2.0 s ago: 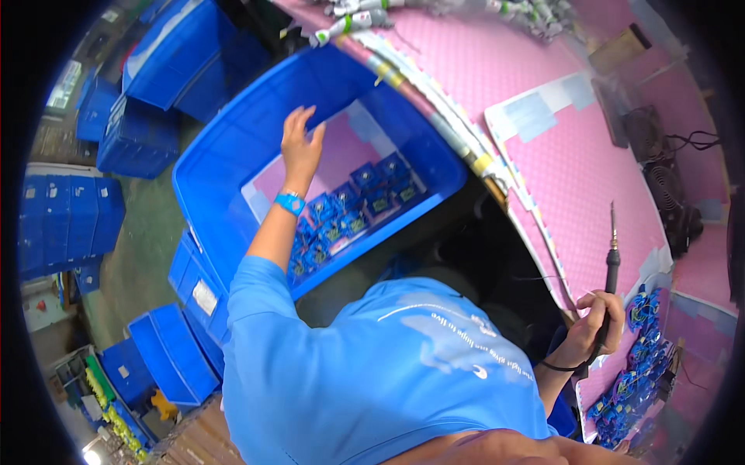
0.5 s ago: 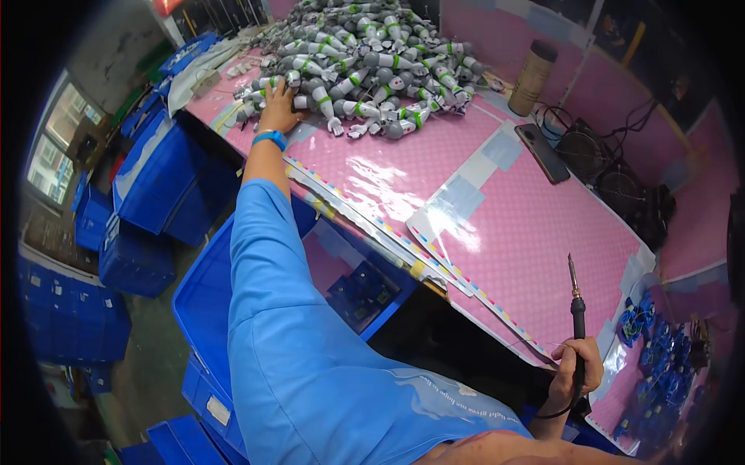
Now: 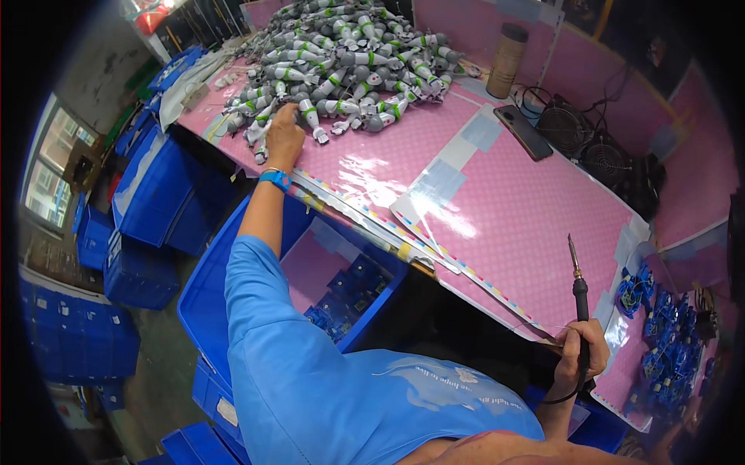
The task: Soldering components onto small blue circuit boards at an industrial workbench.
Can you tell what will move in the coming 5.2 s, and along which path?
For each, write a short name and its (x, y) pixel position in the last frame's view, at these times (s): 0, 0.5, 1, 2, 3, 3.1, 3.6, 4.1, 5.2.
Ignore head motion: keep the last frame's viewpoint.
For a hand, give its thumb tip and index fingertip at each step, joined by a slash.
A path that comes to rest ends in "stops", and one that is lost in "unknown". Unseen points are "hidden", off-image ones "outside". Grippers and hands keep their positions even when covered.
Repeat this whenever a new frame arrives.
black soldering iron: (581, 299) (583, 295) (589, 281) (588, 299) (567, 275) (562, 272) (578, 298) (591, 317) (584, 294)
thin solder wire: hidden hidden hidden (524, 334) (522, 310) (522, 308) (531, 327) (541, 344) hidden
pile of grey, white and green toy limbs: (338, 67) (339, 66) (341, 64) (325, 80) (338, 69) (335, 69) (334, 57) (342, 55) (342, 55)
left hand: (293, 122)/(297, 106) (394, 116)/(385, 75) (380, 93)/(388, 60) (300, 154)/(268, 123) (293, 112)/(267, 98) (276, 113)/(257, 101) (266, 111)/(263, 105) (334, 118)/(326, 93) (528, 322)/(534, 321)
right hand: (573, 331)/(569, 330) (576, 326)/(572, 326) (580, 314)/(579, 311) (581, 334)/(576, 332) (564, 309)/(560, 311) (560, 305)/(556, 308) (571, 332)/(565, 332) (580, 351)/(576, 349) (560, 319)/(575, 309)

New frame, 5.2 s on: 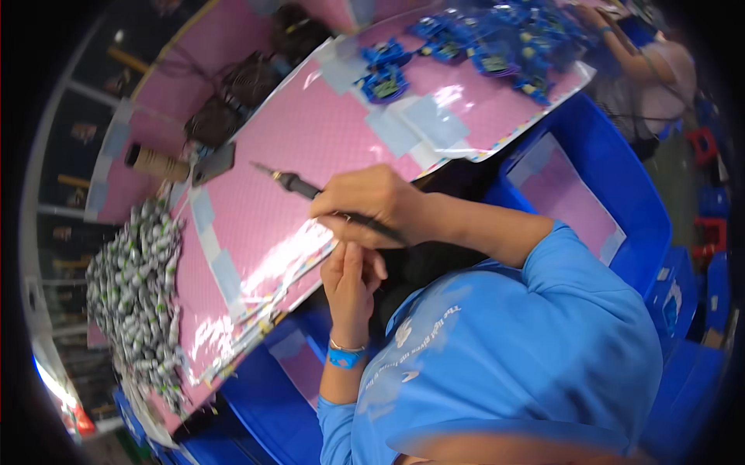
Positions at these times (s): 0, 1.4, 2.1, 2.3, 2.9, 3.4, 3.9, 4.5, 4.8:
black soldering iron: (309, 189) (334, 80) (318, 111) (295, 132) (242, 208) (349, 161) (343, 142) (359, 142) (348, 188)
thin solder wire: hidden hidden hidden hidden hidden (348, 236) (328, 248) (306, 262) (306, 227)
blue toy shell pair with speaker and circuit board: (384, 71) (384, 71) (384, 71) (384, 71) (384, 71) (384, 71) (288, 173) (312, 205) (316, 211)
pile of blue toy shells: (501, 41) (490, 60) (441, 92) (425, 100) (399, 89) stops
left hand: (346, 243)/(355, 229) (372, 96)/(354, 88) (355, 133)/(336, 119) (335, 154)/(317, 139) (285, 215)/(267, 202) (361, 235)/(312, 201) (287, 190)/(286, 196) (316, 242)/(306, 226) (312, 229)/(309, 217)
right hand: (335, 220)/(318, 208) (548, 21)/(552, 14) (506, 30)/(519, 19) (481, 36)/(497, 23) (434, 28)/(440, 7) (361, 207)/(338, 199) (360, 167)/(342, 166) (367, 177)/(352, 172) (370, 211)/(350, 211)

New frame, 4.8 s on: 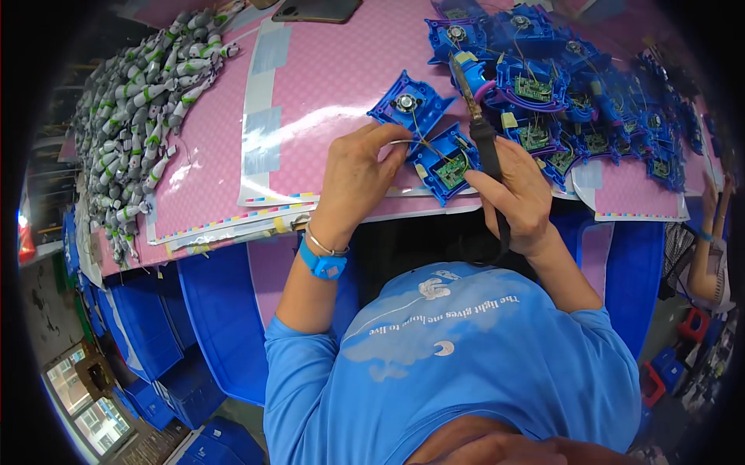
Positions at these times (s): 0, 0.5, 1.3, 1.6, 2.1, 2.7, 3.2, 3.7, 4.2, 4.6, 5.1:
black soldering iron: (485, 144) (471, 144) (476, 105) (506, 133) (477, 158) (461, 161) (460, 159) (457, 161) (462, 161) (448, 158) (446, 161)
thin solder wire: (398, 142) (358, 191) (408, 167) (375, 157) (383, 160) (381, 164) (384, 164) (382, 161) (377, 163) (372, 162) (373, 158)
blue toy shell pair with speaker and circuit board: (428, 137) (419, 154) stops
left hand: (403, 149)/(408, 135) (387, 202)/(366, 161) (419, 186)/(412, 180) (372, 168)/(365, 162) (375, 173)/(372, 172) (374, 175)/(370, 174) (375, 175)/(372, 174) (375, 170)/(372, 169) (370, 173)/(366, 172) (365, 175)/(361, 174) (368, 168)/(363, 168)
right hand: (485, 181)/(476, 171) (469, 184)/(459, 172) (455, 163)/(464, 138) (517, 182)/(515, 136) (499, 179)/(495, 156) (482, 185)/(476, 163) (477, 187)/(474, 164) (474, 187)/(471, 164) (486, 187)/(481, 163) (464, 180)/(459, 158) (464, 182)/(458, 160)

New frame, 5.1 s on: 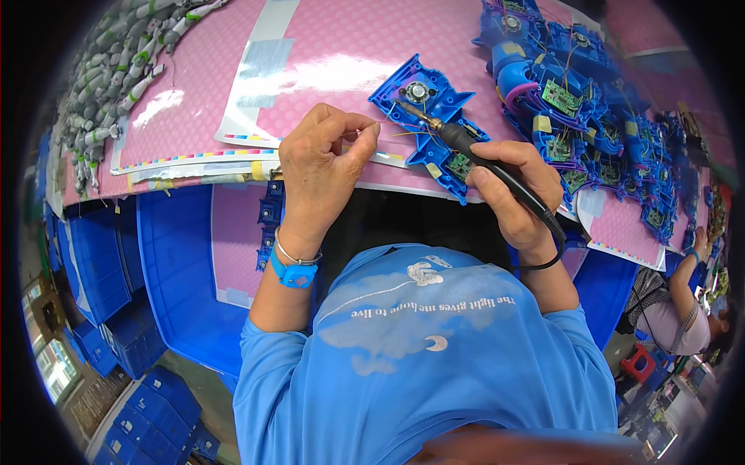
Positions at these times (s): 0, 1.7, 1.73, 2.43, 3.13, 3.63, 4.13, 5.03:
black soldering iron: (466, 144) (466, 142) (466, 142) (471, 142) (482, 146) (495, 156) (482, 148) (493, 150)
thin solder wire: (382, 120) (378, 170) (378, 170) (380, 167) (381, 179) (404, 168) stops
left hand: (373, 129)/(368, 128) (386, 126)/(391, 118) (387, 126)/(391, 118) (385, 124)/(389, 119) (390, 127)/(398, 115) (405, 134)/(413, 121) (401, 130)/(410, 116) (398, 128)/(409, 115)
right hand: (479, 172)/(479, 148) (479, 170)/(479, 146) (479, 170)/(479, 146) (487, 173)/(488, 146) (498, 178)/(502, 153) (508, 187)/(514, 161) (497, 179)/(500, 155) (507, 182)/(513, 155)

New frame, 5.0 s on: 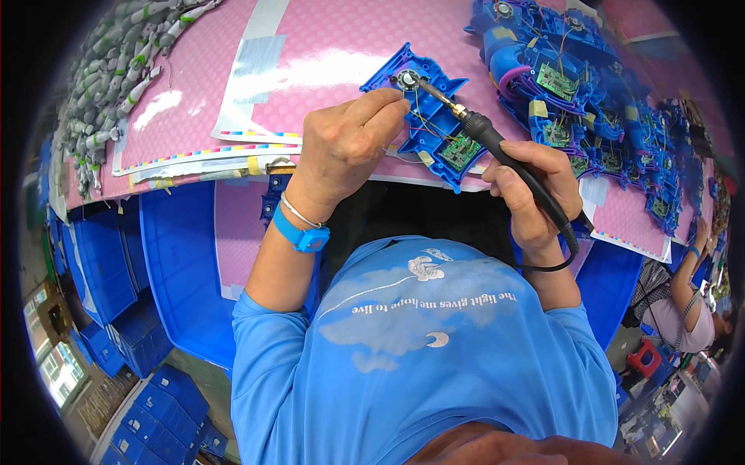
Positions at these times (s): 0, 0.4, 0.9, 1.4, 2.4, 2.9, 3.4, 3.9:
black soldering iron: (488, 137) (492, 132) (550, 140) (593, 150) (592, 118) (601, 119) (518, 125) (446, 125)
thin solder wire: (400, 159) (397, 158) (399, 179) (416, 141) (446, 77) (424, 131) (397, 200) (348, 145)
blue toy shell pair with speaker and circuit board: (428, 117) (428, 117) (433, 115) (274, 85) (208, 83) stops
blue toy shell pair with speaker and circuit board: (503, 38) (503, 38) (503, 38) (503, 38) (488, 43) (462, 35) (398, 123) (391, 116)
left hand: (392, 119)/(402, 106) (395, 120)/(401, 108) (405, 159)/(420, 141) (239, 99)/(253, 84) (456, 55)/(477, 33) (431, 38)/(458, 26) (367, 165)/(407, 125) (358, 155)/(354, 135)
right hand: (503, 170)/(509, 142) (509, 169)/(508, 144) (551, 182)/(556, 155) (580, 186)/(592, 165) (535, 130)/(575, 119) (550, 130)/(582, 121) (465, 182)/(494, 146) (416, 201)/(432, 154)

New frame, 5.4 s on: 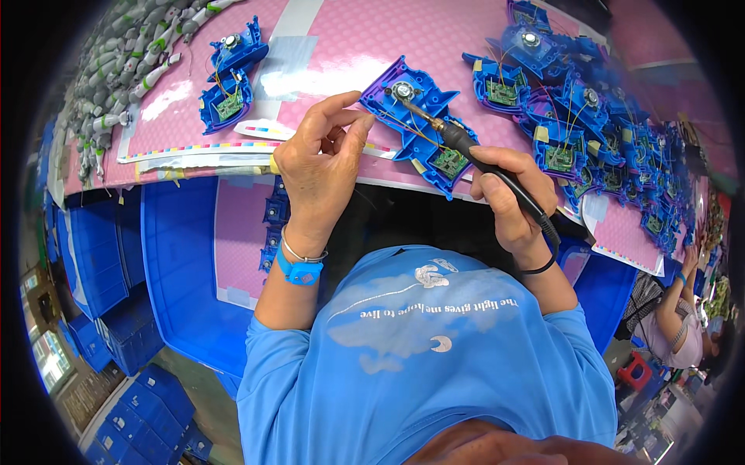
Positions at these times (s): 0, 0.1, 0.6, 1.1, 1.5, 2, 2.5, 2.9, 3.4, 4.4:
black soldering iron: (464, 144) (464, 144) (475, 147) (450, 137) (449, 138) (449, 137) (458, 137) (454, 137) (457, 137) (475, 141)
thin solder wire: (362, 119) (361, 119) (356, 121) (351, 125) (356, 115) (349, 156) (364, 164) (367, 159) (367, 159) (374, 160)
left hand: (369, 119)/(356, 97) (369, 118)/(356, 97) (363, 118)/(350, 97) (357, 118)/(344, 98) (364, 114)/(351, 93) (353, 131)/(361, 116) (370, 132)/(378, 118) (370, 129)/(377, 120) (369, 129)/(376, 120) (379, 134)/(389, 120)
right hand: (488, 178)/(478, 148) (487, 178)/(477, 149) (501, 184)/(493, 150) (476, 169)/(463, 140) (474, 169)/(461, 139) (473, 168)/(462, 137) (485, 171)/(472, 140) (478, 169)/(465, 139) (481, 172)/(469, 141) (499, 177)/(491, 146)

